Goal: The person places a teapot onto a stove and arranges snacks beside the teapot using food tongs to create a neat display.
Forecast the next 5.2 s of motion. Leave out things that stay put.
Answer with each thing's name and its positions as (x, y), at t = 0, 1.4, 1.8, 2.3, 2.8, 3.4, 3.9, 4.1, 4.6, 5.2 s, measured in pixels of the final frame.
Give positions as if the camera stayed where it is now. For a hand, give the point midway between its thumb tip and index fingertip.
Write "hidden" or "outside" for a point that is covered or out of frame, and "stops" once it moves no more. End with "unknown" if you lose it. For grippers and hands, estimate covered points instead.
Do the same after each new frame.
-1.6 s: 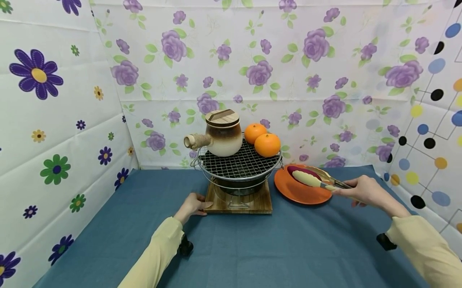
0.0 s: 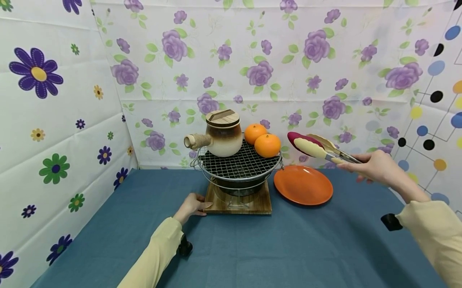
purple sweet potato: (305, 142) (278, 131) (265, 138) (252, 149) (244, 156) (241, 161) stops
metal food tongs with cream tips: (334, 154) (313, 145) (300, 150) (285, 158) (277, 162) (271, 164) (271, 164) (271, 164) (275, 159) (291, 152)
right hand: (340, 161) (320, 150) (308, 155) (291, 163) (283, 165) (280, 166) (279, 167) (279, 167) (281, 162) (296, 158)

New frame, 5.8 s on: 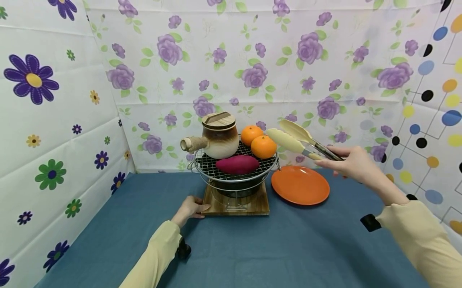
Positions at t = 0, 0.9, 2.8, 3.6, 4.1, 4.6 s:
metal food tongs with cream tips: (310, 148) (344, 152) hidden hidden (362, 195) (362, 196)
right hand: (316, 154) (345, 157) unknown

